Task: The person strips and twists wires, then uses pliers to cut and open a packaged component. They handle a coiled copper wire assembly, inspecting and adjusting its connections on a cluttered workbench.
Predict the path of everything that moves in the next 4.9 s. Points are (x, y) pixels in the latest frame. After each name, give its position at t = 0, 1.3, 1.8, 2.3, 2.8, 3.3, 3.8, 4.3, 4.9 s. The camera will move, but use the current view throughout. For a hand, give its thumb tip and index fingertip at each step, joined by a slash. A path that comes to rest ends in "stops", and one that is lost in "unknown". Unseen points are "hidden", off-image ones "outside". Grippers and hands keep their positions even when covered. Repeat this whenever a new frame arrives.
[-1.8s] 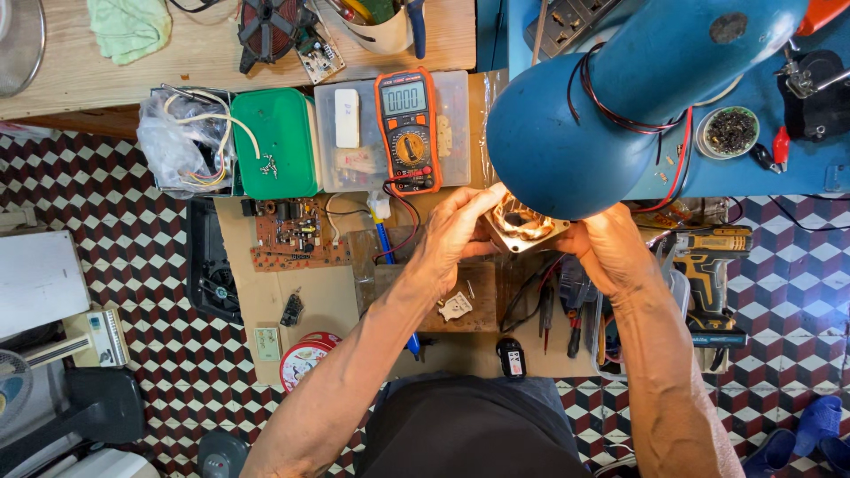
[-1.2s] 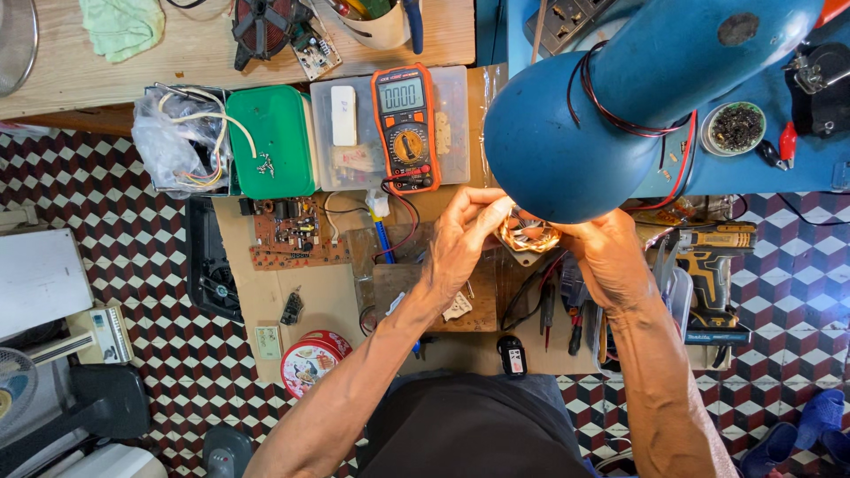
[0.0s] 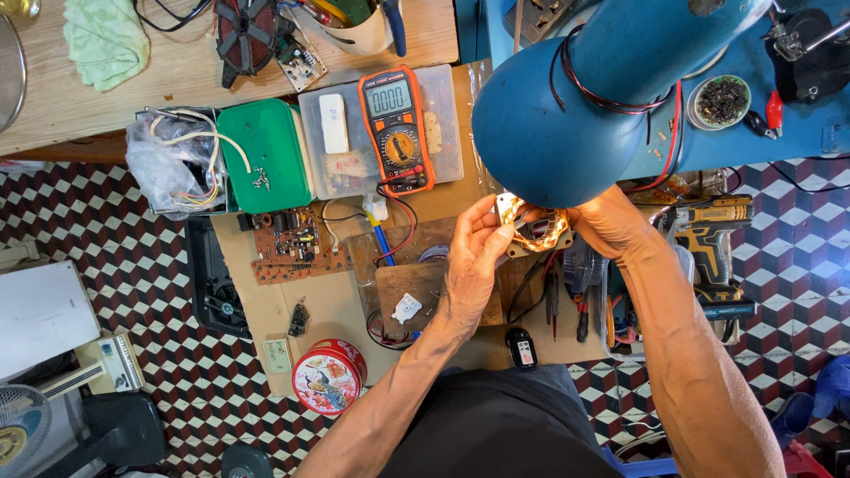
left hand: (507, 230)/(494, 200) (490, 219)/(500, 207) (507, 221)/(500, 208) (515, 225)/(509, 209) (516, 228)/(510, 214) stops
right hand: (541, 186)/(530, 176) (537, 200)/(532, 196) (547, 209)/(536, 201) (566, 218)/(549, 201) (564, 222)/(547, 205) (566, 223)/(552, 205) (561, 232)/(553, 206) (563, 229)/(554, 205) (572, 228)/(560, 203)

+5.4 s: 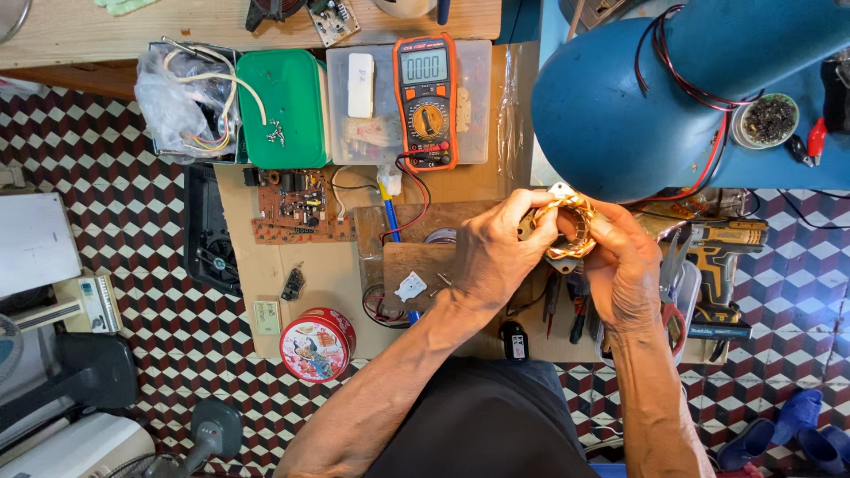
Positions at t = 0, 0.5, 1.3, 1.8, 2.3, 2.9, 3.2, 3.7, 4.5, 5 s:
copper-wound motor stator with white cable: (563, 227) (560, 225) (567, 241) (585, 285) (585, 308) (578, 308) (592, 322) (579, 376) (562, 377) (591, 322)
red-handled scissors: (668, 285) (668, 285) (668, 285) (668, 285) (668, 285) (668, 285) (668, 285) (668, 285) (647, 280) (730, 326)
left hand: (553, 214)/(546, 199) (542, 220)/(541, 182) (532, 209)/(541, 206) (548, 262)/(555, 249) (550, 278)/(551, 267) (544, 269)/(549, 260) (550, 309)/(553, 261) (587, 453)/(580, 351) (519, 402)/(551, 350) (570, 349)/(581, 293)
right hand: (603, 222)/(583, 198) (586, 222)/(584, 192) (585, 244)/(595, 212) (605, 294)/(616, 263) (602, 319)/(622, 289) (600, 324)/(620, 294) (622, 334)/(624, 303) (621, 379)/(606, 349) (612, 308)/(656, 305) (684, 351)/(701, 349)

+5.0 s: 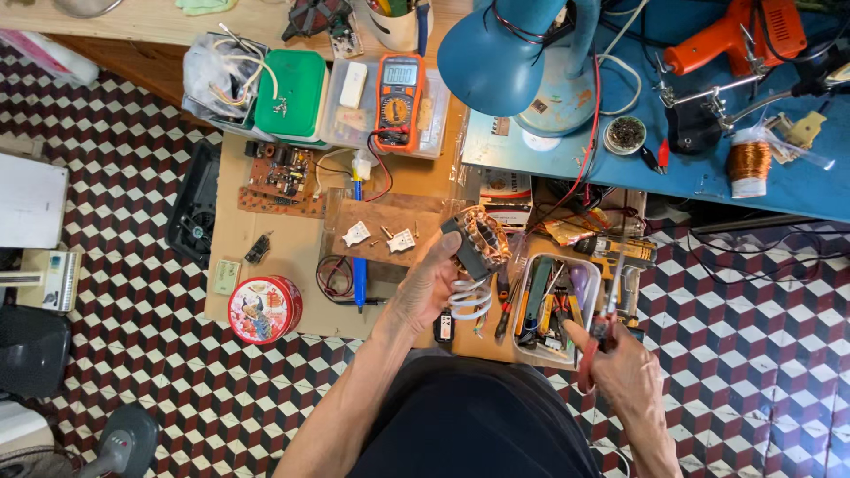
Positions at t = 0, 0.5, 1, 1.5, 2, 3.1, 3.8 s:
copper-wound motor stator with white cable: (475, 242) (483, 216) (479, 212) (487, 215) (509, 226) (480, 218) (494, 207)
red-handled scissors: (608, 316) (551, 286) (530, 271) (532, 272) (576, 301) (542, 320) (542, 320)
left hand: (450, 240)/(477, 234) (469, 207)/(482, 186) (463, 204)/(477, 184) (469, 207)/(484, 186) (489, 211)/(508, 208) (455, 201)/(477, 200) (475, 209)/(484, 207)
right hand: (570, 332)/(591, 344) (527, 309)/(559, 315) (510, 293)/(546, 305) (511, 290)/(543, 303) (551, 312)/(570, 330) (504, 231)/(512, 204) (536, 221)/(524, 209)

